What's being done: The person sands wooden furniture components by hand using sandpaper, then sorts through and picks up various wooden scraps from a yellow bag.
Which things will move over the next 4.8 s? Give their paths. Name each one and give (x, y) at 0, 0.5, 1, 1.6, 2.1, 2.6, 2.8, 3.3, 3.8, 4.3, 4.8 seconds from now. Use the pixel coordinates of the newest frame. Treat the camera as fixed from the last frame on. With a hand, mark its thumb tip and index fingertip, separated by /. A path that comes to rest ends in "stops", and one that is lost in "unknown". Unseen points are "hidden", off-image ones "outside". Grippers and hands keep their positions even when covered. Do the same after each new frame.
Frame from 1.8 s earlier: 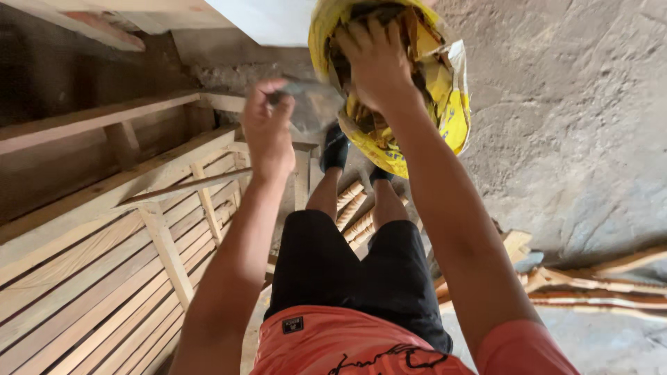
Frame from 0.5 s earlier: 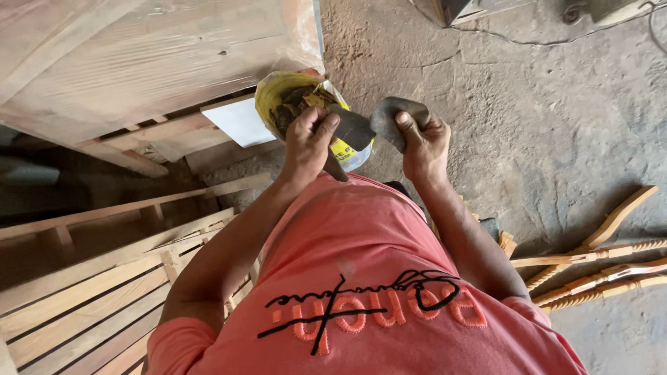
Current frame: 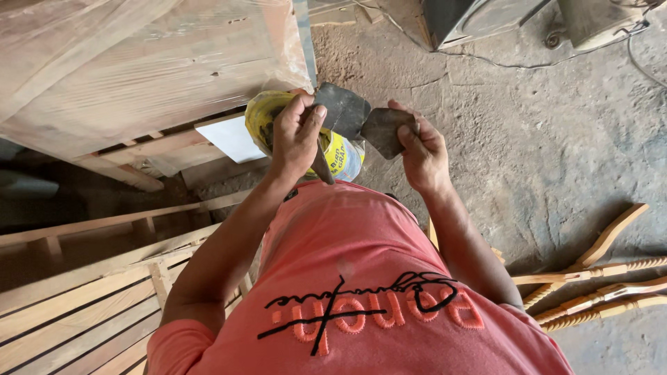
bunch of grey sandpaper pieces: (340, 111) (349, 113) (336, 97) (286, 106) (310, 127) (312, 188) (295, 197) (249, 178) (223, 176) (230, 147) (221, 161)
dark rounded sandpaper piece: (388, 130) (400, 139) (346, 91) hidden hidden hidden hidden hidden hidden hidden hidden
folded brown sandpaper strip: (322, 167) (325, 167) (331, 151) (338, 106) (335, 137) (338, 182) (342, 184) (279, 166) hidden hidden hidden
left hand: (324, 108)/(323, 111) (332, 109)/(332, 108) (330, 95)/(326, 103) (278, 92)/(289, 96) (323, 140)/(321, 132) (319, 195)/(311, 183) (288, 198)/(281, 182) (246, 179)/(256, 169) (221, 176)/(217, 171) (232, 148)/(232, 146) (225, 152)/(226, 159)
right hand: (402, 131)/(396, 107) (409, 132)/(396, 110) (357, 99)/(356, 115) (348, 109)/(348, 128) (330, 143)/(331, 122) (327, 192)/(332, 183) (331, 190)/(329, 180) (270, 165)/(272, 167) (291, 126)/(290, 111) (290, 132)/(292, 132) (292, 160)/(289, 149)

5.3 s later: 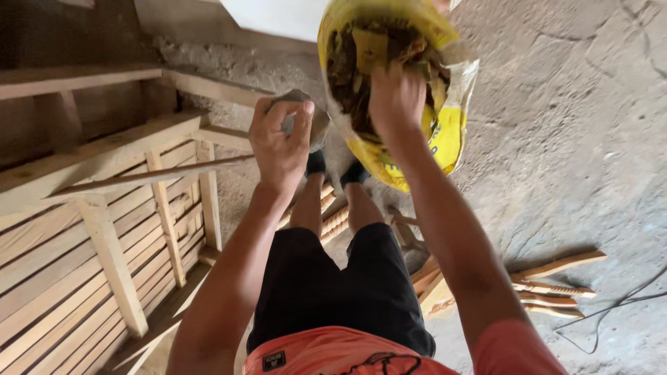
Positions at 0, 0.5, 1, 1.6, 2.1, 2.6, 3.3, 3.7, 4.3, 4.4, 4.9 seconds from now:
yellow sack of sandpaper scraps: (396, 89) (396, 89) (396, 89) (396, 89) (402, 82) (402, 99) (404, 115) (412, 104) (409, 107) (424, 107) (408, 104)
bunch of grey sandpaper pieces: (302, 118) (314, 120) (306, 127) (330, 143) hidden hidden hidden hidden hidden hidden hidden
small dark sandpaper scrap: hidden hidden (431, 122) (374, 151) hidden hidden hidden hidden hidden hidden hidden
left hand: (310, 104)/(305, 111) (324, 109)/(319, 113) (315, 116)/(309, 120) (362, 164)/(341, 140) (338, 105)/(329, 122) (323, 136)/(318, 149) (329, 155)/(324, 157) (320, 152)/(315, 157) (350, 180)/(349, 179) (349, 174)/(349, 178) (350, 186)/(346, 185)
right hand: (380, 81)/(382, 84) (415, 101)/(425, 88) (435, 124)/(439, 120) (384, 161)/(382, 153) (352, 58)/(352, 38) (425, 148)/(424, 143) (345, 141)/(339, 127) (392, 140)/(396, 127) (333, 115)/(330, 110) (334, 117)/(331, 112) (324, 102)/(320, 97)

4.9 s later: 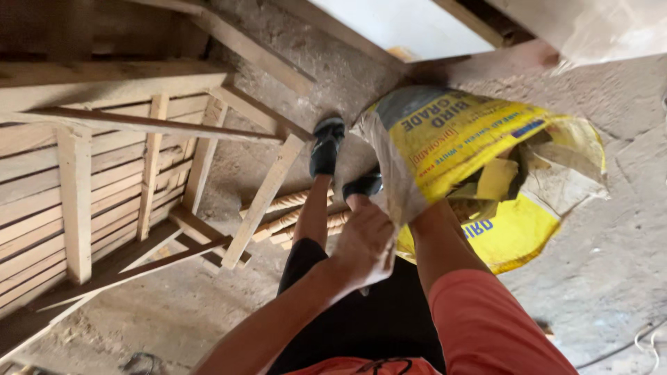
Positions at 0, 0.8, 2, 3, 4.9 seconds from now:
yellow sack of sandpaper scraps: (474, 167) (489, 174) (516, 192) (518, 196) (515, 184)
left hand: (391, 237)/(390, 236) (393, 164)/(388, 177) (412, 175)/(400, 180) (423, 188)/(413, 188) (455, 202)/(475, 213)
right hand: (368, 114)/(364, 107) (433, 152)/(424, 141) (547, 204)/(553, 192) (464, 155)/(467, 171) (538, 128)/(546, 125)

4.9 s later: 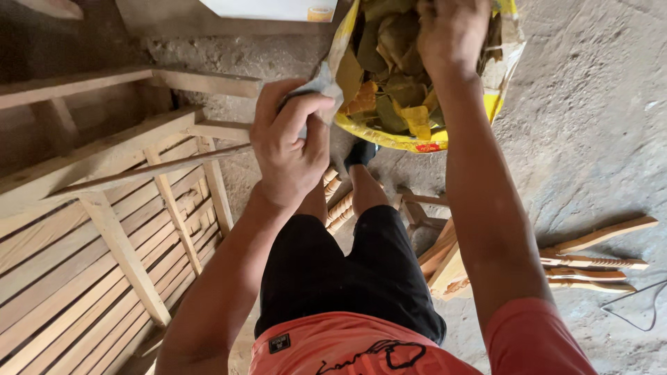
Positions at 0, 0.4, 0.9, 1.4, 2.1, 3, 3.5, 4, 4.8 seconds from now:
bunch of grey sandpaper pieces: (316, 96) (324, 89) (327, 101) (390, 124) (320, 101) (346, 89) (331, 83) (335, 64) (367, 66)
left hand: (316, 100)/(327, 98) (327, 100)/(337, 98) (325, 107)/(335, 105) (393, 113)/(381, 129) (325, 94)/(327, 98) (347, 100)/(350, 75) (330, 90)/(335, 76) (341, 92)/(338, 65) (381, 121)/(369, 77)
right hand: (434, 2)/outside (476, 22)/(483, 31) (400, 51)/(408, 47) (434, 121)/(429, 128) (404, 103)/(405, 94) (418, 136)/(411, 120) (419, 37)/(425, 37) (444, 36)/(479, 7) (402, 122)/(400, 110)

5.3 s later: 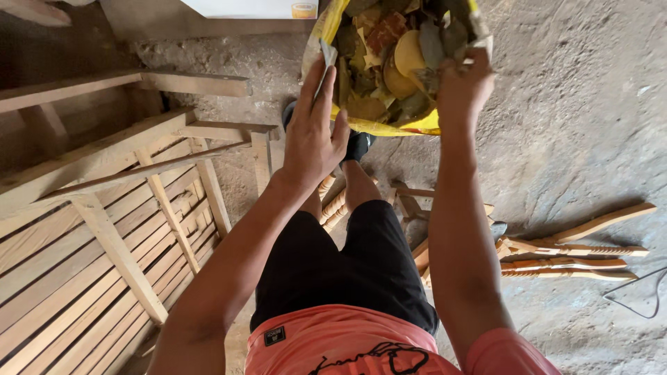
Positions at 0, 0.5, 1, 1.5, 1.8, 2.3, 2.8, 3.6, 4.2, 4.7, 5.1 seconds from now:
yellow sack of sandpaper scraps: (396, 60) (396, 60) (396, 60) (390, 52) (373, 53) (380, 50) (389, 59) (385, 69) (387, 74) (390, 73) (405, 89)
bunch of grey sandpaper pieces: (326, 60) (328, 68) (326, 72) (267, 63) (262, 84) (283, 55) hidden hidden (270, 87) (284, 80) (314, 124)
curled brown sandpaper scrap: hidden hidden hidden hidden (395, 61) (396, 81) hidden hidden hidden hidden hidden
left hand: (341, 110)/(328, 67) (335, 119)/(329, 75) (338, 115)/(326, 83) (293, 74)/(278, 81) (279, 89)/(271, 93) (321, 78)/(281, 50) (272, 70)/(268, 77) (298, 104)/(289, 106) (288, 101)/(280, 106) (297, 99)/(292, 102) (318, 139)/(318, 133)
right hand: (450, 66)/(459, 57) (400, 46)/(392, 40) (476, 10)/(473, 26) (339, 82)/(321, 66) (405, 57)/(413, 72) (393, 85)/(393, 70) (303, 63)/(295, 45) (401, 143)/(387, 126) (373, 131)/(362, 121) (299, 60)/(295, 42) (301, 52)/(292, 34)

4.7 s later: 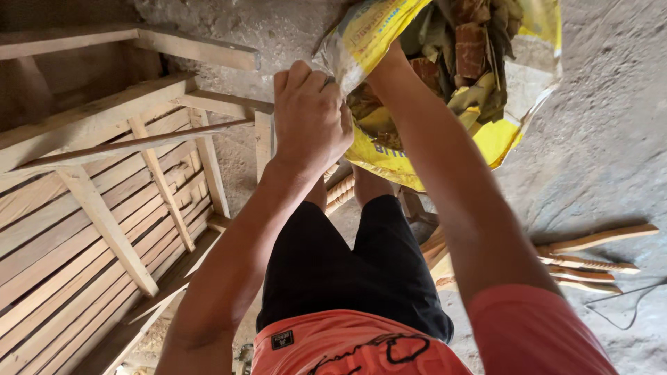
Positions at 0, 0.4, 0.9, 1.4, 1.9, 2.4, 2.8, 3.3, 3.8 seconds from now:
yellow sack of sandpaper scraps: (440, 83) (454, 105) (437, 87) (449, 87) (452, 96) (446, 96) (448, 96) (447, 102) (449, 106)
bunch of grey sandpaper pieces: (327, 80) (355, 135) (303, 82) (326, 80) (340, 91) (342, 89) (339, 87) hidden hidden
long dark sandpaper strip: hidden hidden hidden (587, 156) (563, 148) (520, 92) (520, 92) (520, 92) hidden
left hand: (338, 103)/(332, 105) (357, 153)/(359, 147) (321, 97)/(320, 108) (340, 96)/(335, 104) (353, 108)/(345, 112) (355, 107)/(346, 113) (358, 108)/(348, 114) (362, 128)/(357, 124) (345, 118)/(340, 125)
right hand: (337, 51)/(336, 28) (339, 40)/(332, 17) (356, 68)/(340, 48) (457, 139)/(453, 128) (455, 166)/(424, 143) (428, 173)/(419, 168) (416, 130)/(412, 115) (416, 141)/(415, 125) (445, 40)/(443, 36)

